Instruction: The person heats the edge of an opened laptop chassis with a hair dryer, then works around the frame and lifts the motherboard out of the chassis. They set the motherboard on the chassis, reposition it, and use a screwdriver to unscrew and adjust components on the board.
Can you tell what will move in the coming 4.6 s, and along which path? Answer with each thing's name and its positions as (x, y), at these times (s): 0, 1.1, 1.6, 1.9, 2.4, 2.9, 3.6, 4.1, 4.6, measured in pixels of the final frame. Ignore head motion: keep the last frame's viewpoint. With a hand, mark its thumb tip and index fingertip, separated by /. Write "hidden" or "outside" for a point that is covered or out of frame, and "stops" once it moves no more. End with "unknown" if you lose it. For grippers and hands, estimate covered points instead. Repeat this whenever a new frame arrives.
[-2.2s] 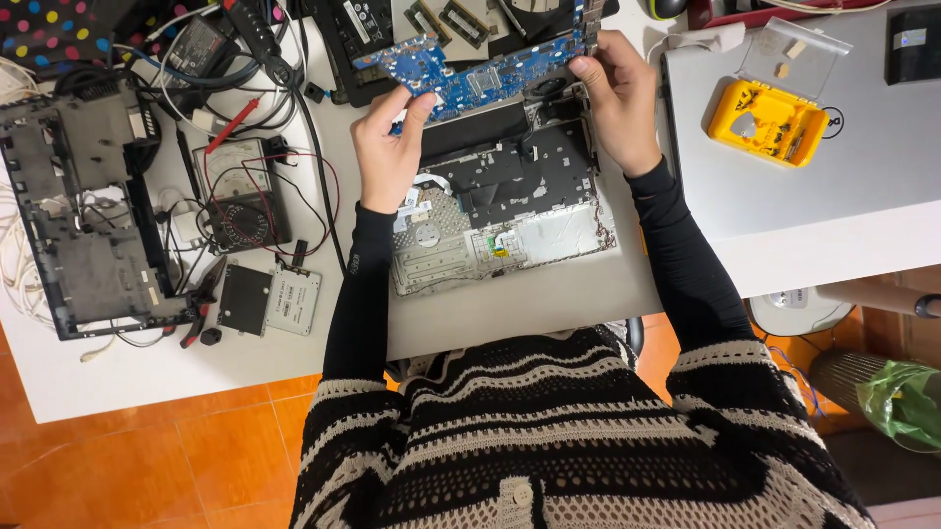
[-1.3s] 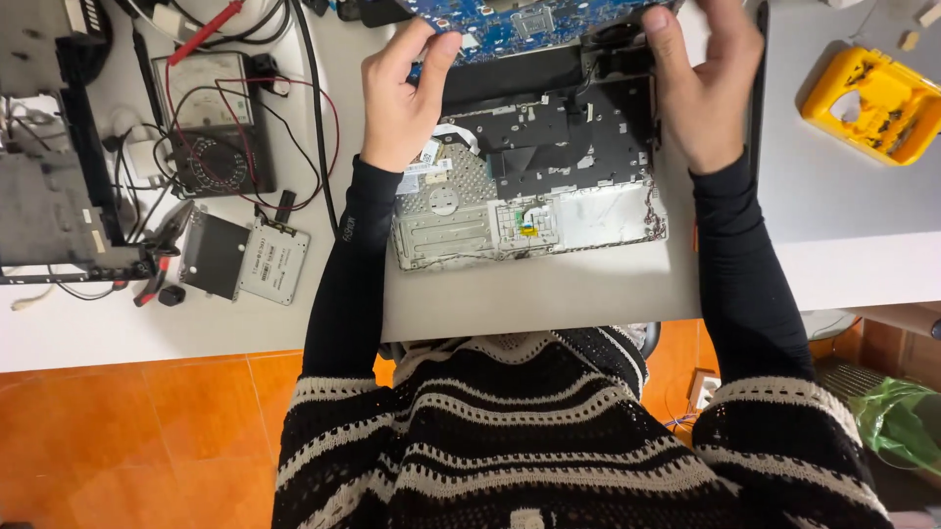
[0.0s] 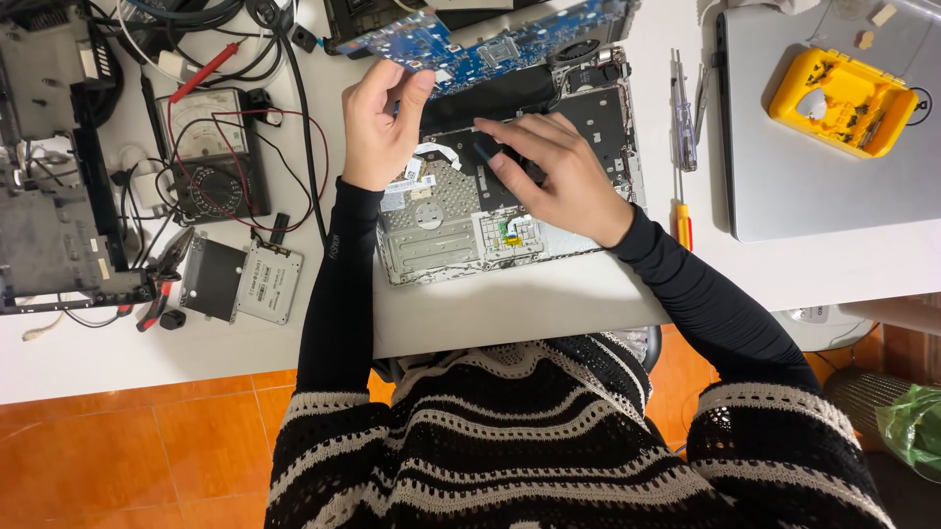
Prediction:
blue laptop motherboard with cooling fan: (503, 51) (506, 47) (501, 53) (504, 52) (521, 53) (533, 55) (543, 53) stops
left hand: (430, 75)/(429, 62) (430, 72)/(426, 68) (429, 79)/(429, 66) (429, 80)/(429, 69) (433, 88)/(435, 81) (450, 97)/(444, 71) (450, 99)/(446, 71) (453, 99)/(447, 68) (459, 96)/(445, 74)
right hand: (493, 168)/(480, 127) (498, 151)/(482, 135) (494, 156)/(488, 148) (490, 150)/(488, 140) (471, 105)/(481, 104) (470, 97)/(480, 94) stops

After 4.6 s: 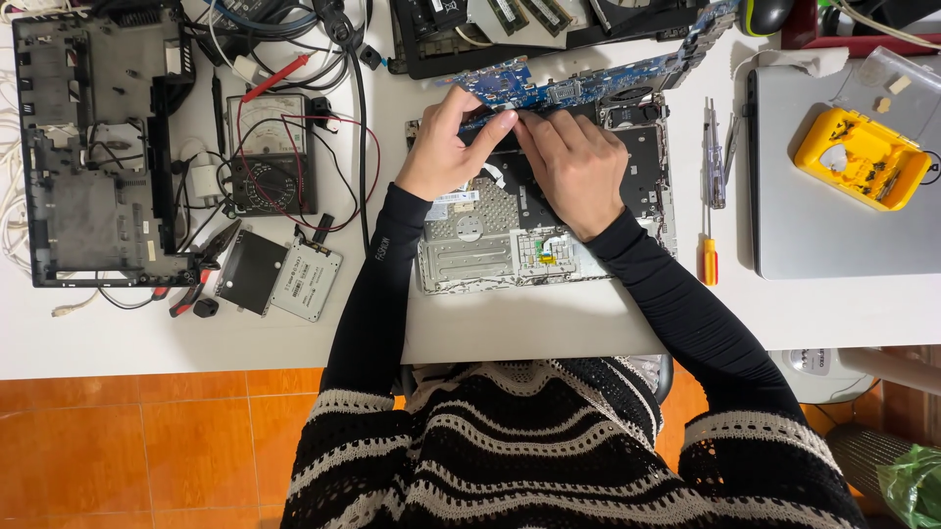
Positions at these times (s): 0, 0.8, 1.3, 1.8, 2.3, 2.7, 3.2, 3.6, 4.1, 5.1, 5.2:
blue laptop motherboard with cooling fan: (591, 85) (585, 95) (590, 88) (587, 101) (590, 104) (591, 107) (588, 112) stops
left hand: (510, 119)/(498, 98) (510, 117)/(505, 96) (509, 113)/(500, 96) (502, 128)/(505, 98) (497, 127)/(498, 116) (493, 132)/(506, 113) (491, 134)/(520, 111) (489, 133)/(528, 92) (486, 134)/(504, 103) (490, 137)/(489, 131) (491, 137)/(489, 133)
right hand: (519, 123)/(531, 117) (523, 124)/(536, 117) (533, 117)/(546, 111) (526, 126)/(535, 119) (523, 128)/(535, 124) (519, 133)/(535, 132) (514, 138)/(528, 141) (512, 135)/(527, 139) (510, 136)/(522, 133) stops

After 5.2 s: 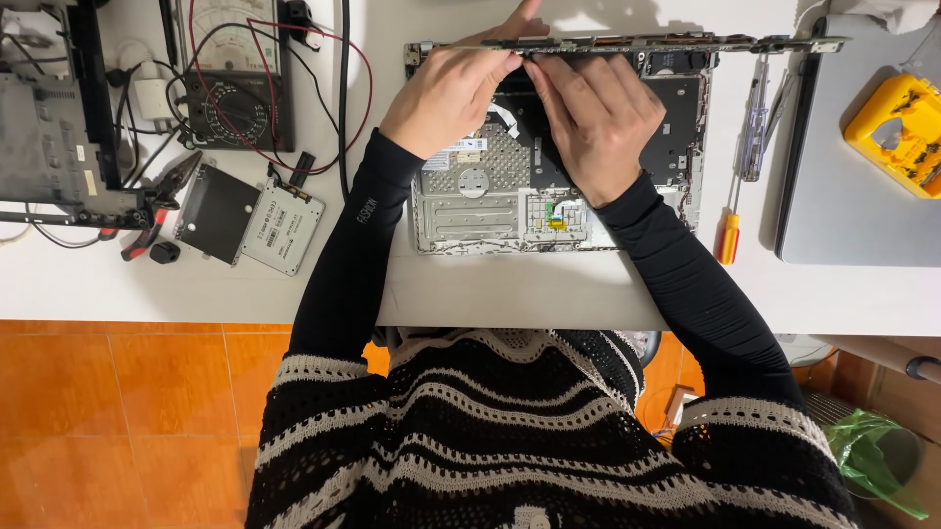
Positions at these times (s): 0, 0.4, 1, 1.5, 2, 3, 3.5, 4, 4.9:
blue laptop motherboard with cooling fan: (625, 44) (635, 40) (637, 36) (629, 35) (625, 27) (650, 77) (637, 133) (632, 153) (636, 152)
left hand: (510, 63)/(507, 57) (518, 63)/(501, 65) (523, 62)/(505, 59) (526, 62)/(504, 58) (528, 61)/(509, 53) (511, 96)/(548, 56) (531, 121)/(566, 113) (570, 89)/(600, 55) (638, 65)/(641, 47)
right hand: (531, 66)/(548, 56) (533, 64)/(547, 55) (541, 69)/(554, 54) (560, 62)/(571, 57) (557, 72)/(578, 52) (779, 49)/(726, 85) (749, 111)/(722, 131) (728, 137)/(699, 142) (726, 140)/(697, 145)

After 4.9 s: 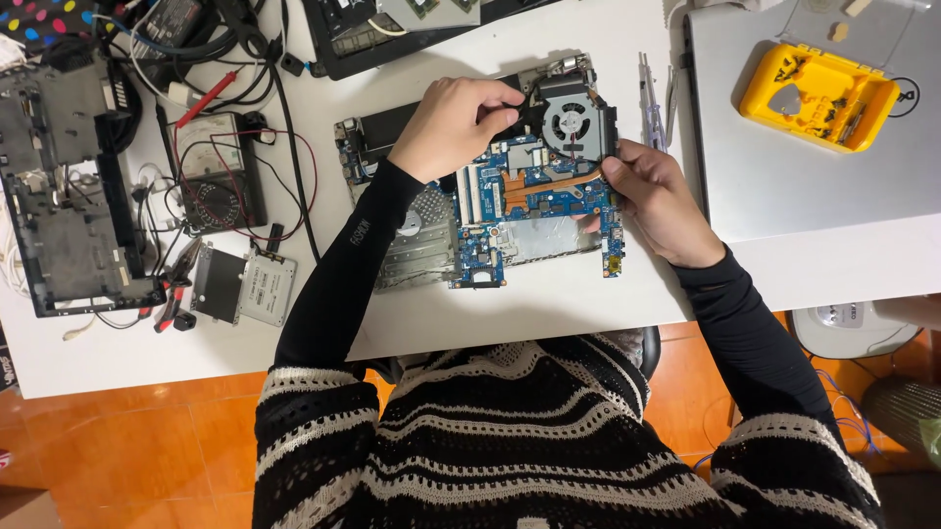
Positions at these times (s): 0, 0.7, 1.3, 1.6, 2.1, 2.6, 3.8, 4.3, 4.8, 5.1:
left hand: (514, 115)/(517, 98) (376, 180)/(385, 128) (385, 218)/(370, 185) (370, 210)/(354, 183) (379, 213)/(368, 176) (413, 210)/(405, 165) (442, 201)/(442, 190) (522, 121)/(497, 131) (519, 97)/(493, 121) (517, 98)/(494, 127)
right hand: (607, 162)/(586, 170) (605, 155)/(589, 167) (610, 152)/(592, 161) (602, 149)/(586, 160) (597, 149)/(576, 155) (624, 151)/(612, 165) (611, 154)/(597, 161) (601, 159)/(588, 152) (601, 158)/(587, 140) (604, 153)/(599, 128)

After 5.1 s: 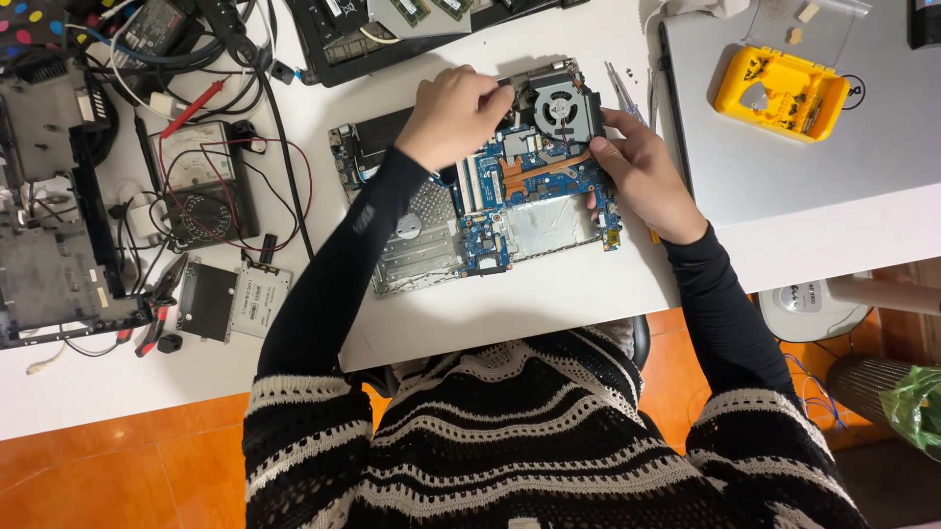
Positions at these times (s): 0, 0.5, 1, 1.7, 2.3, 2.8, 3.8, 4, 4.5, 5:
left hand: (508, 96)/(486, 125) (516, 131)/(520, 113) (523, 137)/(518, 108) (391, 177)/(384, 138) (403, 208)/(387, 166) (401, 192)/(387, 171) (433, 199)/(426, 157) (434, 199)/(425, 153) (407, 188)/(390, 124) (405, 183)/(392, 128)
right hand: (595, 142)/(587, 121) (591, 137)/(600, 107) (589, 141)/(597, 110) (586, 147)/(595, 111) (569, 148)/(586, 107) (572, 153)/(590, 114) (572, 147)/(589, 106) stops

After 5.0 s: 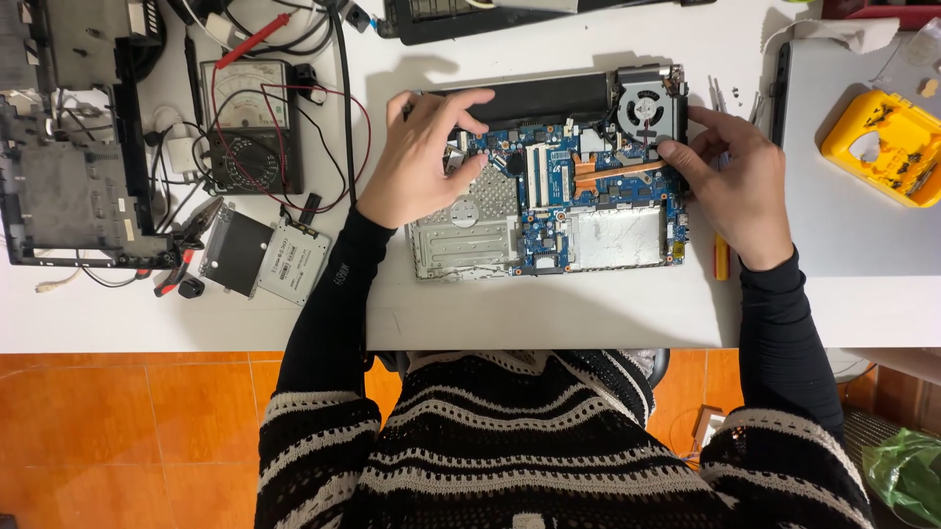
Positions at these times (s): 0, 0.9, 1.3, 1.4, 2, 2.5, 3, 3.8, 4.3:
left hand: (481, 158)/(487, 97) (483, 166)/(503, 134) (482, 166)/(499, 131) (482, 166)/(498, 131) (485, 164)/(503, 132) (475, 159)/(508, 126) (473, 162)/(503, 122) (470, 157)/(501, 119) (470, 163)/(495, 96)
right hand: (662, 152)/(691, 113) (664, 139)/(690, 99) (671, 138)/(690, 102) (673, 134)/(691, 100) (672, 129)/(689, 100) (659, 130)/(680, 99) stops

